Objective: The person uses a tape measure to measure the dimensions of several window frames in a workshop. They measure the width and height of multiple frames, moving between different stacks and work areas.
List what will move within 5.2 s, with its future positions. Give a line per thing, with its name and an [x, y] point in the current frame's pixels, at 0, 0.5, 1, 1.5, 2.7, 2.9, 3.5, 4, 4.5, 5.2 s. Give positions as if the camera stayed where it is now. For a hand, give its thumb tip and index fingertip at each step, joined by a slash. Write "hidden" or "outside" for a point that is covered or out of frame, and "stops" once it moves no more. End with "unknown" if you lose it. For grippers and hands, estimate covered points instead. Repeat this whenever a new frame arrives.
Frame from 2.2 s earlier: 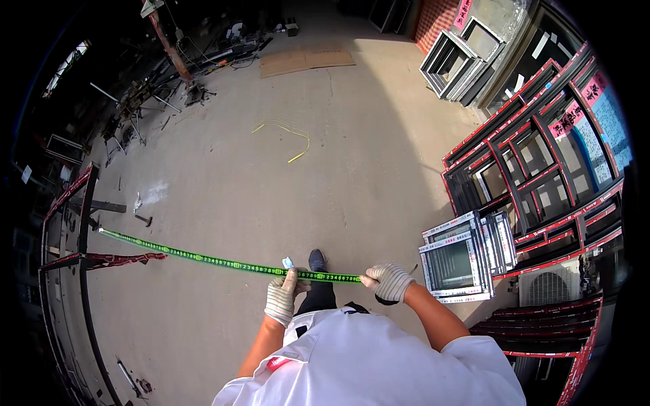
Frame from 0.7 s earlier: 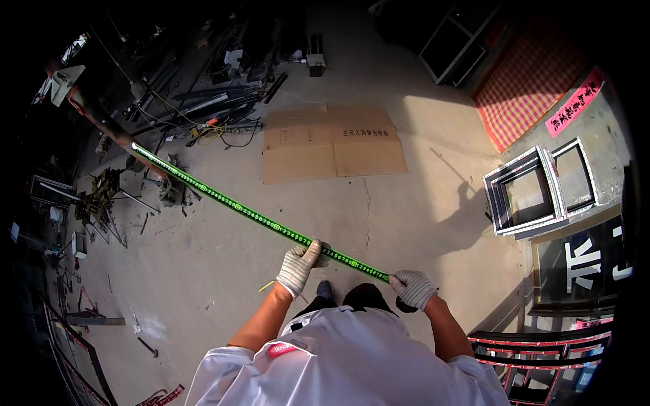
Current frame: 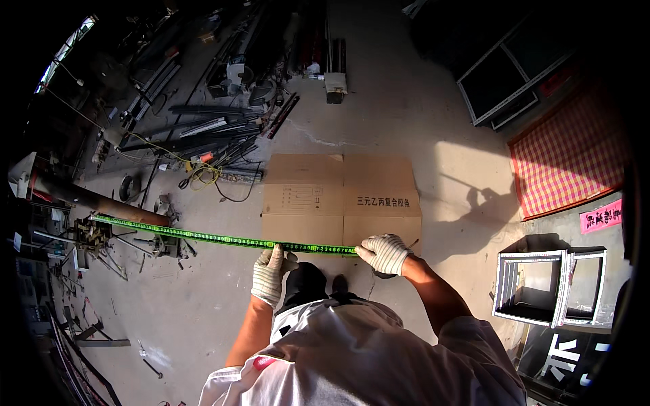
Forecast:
tape measure with green blade: [372, 256] [350, 133] [334, 69] [328, 39] [308, 42] [320, 49] [347, 76] [353, 91] [348, 95] [340, 92]
left hand: [278, 247]/[288, 249] [281, 117]/[288, 122] [273, 67]/[279, 69] [278, 51]/[282, 54] [276, 75]/[279, 77] [275, 85]/[278, 88] [265, 105]/[266, 109] [271, 105]/[273, 110] [282, 99]/[284, 103] [284, 96]/[286, 100]
right hand: [358, 250]/[368, 252] [342, 133]/[351, 141] [324, 69]/[331, 76] [316, 38]/[323, 42] [301, 40]/[305, 43] [316, 45]/[317, 49] [349, 70]/[347, 73] [354, 84]/[353, 87] [350, 87]/[349, 92] [341, 86]/[339, 89]

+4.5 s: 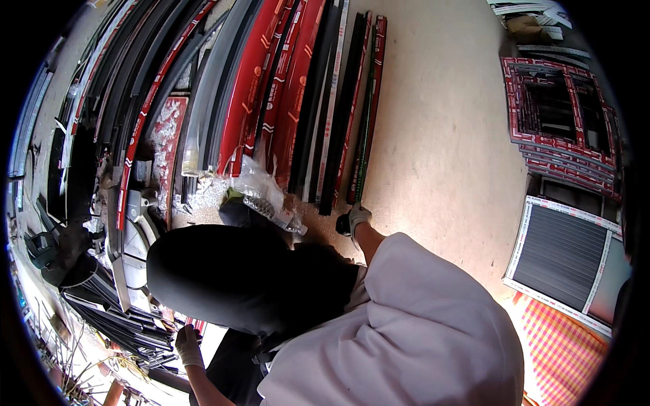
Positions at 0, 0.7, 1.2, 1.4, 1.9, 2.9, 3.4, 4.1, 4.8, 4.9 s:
tape measure with green blade: [345, 223] [328, 225] [327, 225] [335, 214] [298, 148] [209, 251] [211, 250] [206, 243] stops
long black profile with red film: [145, 107] [145, 107] [145, 107] [145, 107] [145, 107] [145, 107] [145, 107] [145, 107] [152, 129] [150, 135]
left hand: [186, 323]/[193, 327] [187, 323]/[195, 326] [193, 322]/[199, 325] [189, 319]/[196, 324] [168, 349]/[164, 344] [184, 330]/[182, 327] [205, 317]/[208, 315] [205, 312]/[208, 313] [203, 314]/[203, 313] [203, 314]/[203, 313]
right hand: [356, 199]/[349, 207] [334, 200]/[327, 209] [337, 198]/[329, 210] [351, 186]/[345, 198] [299, 104]/[291, 124] [197, 270]/[204, 258] [208, 262]/[214, 251] [167, 225]/[171, 219] [136, 190]/[123, 184] [136, 196]/[122, 190]

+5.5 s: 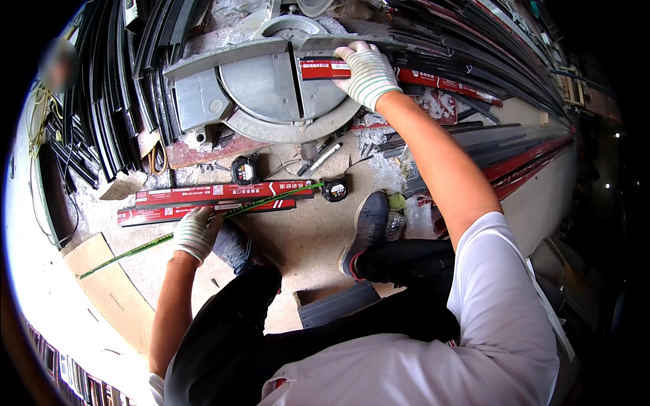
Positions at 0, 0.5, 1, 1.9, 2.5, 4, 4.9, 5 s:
tape measure with green blade: [334, 190] [334, 190] [331, 189] [333, 189] [336, 198] [355, 204] [369, 278] [369, 278]
long black profile with red film: [408, 76] [420, 99] [444, 131] [443, 138] stops
left hand: [221, 217]/[215, 214] [216, 216]/[214, 212] [214, 217]/[211, 215] [216, 217]/[215, 216] [207, 212]/[205, 211] [181, 231]/[178, 222] [112, 242]/[113, 247] [101, 246]/[103, 252]
right hand: [338, 79]/[339, 53] [350, 117]/[338, 98] [377, 145]/[367, 136] [353, 184]/[351, 159] [330, 198]/[331, 178] [338, 192]/[338, 175] [454, 249]/[452, 251] [421, 263]/[423, 266]

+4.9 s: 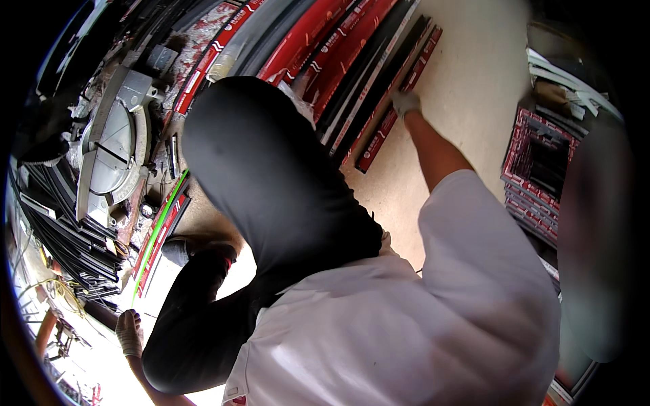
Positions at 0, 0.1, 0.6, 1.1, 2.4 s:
black profile bar with red film: [402, 97] [402, 97] [396, 102] [404, 97] [48, 312]
left hand: [128, 310]/[133, 312] [125, 316]/[131, 319] [117, 316]/[124, 320] [112, 310]/[119, 312] unknown
right hand: [388, 86]/[395, 90] [377, 128]/[389, 128] [356, 151]/[372, 151] [372, 136]/[371, 136] [97, 241]/[81, 227]

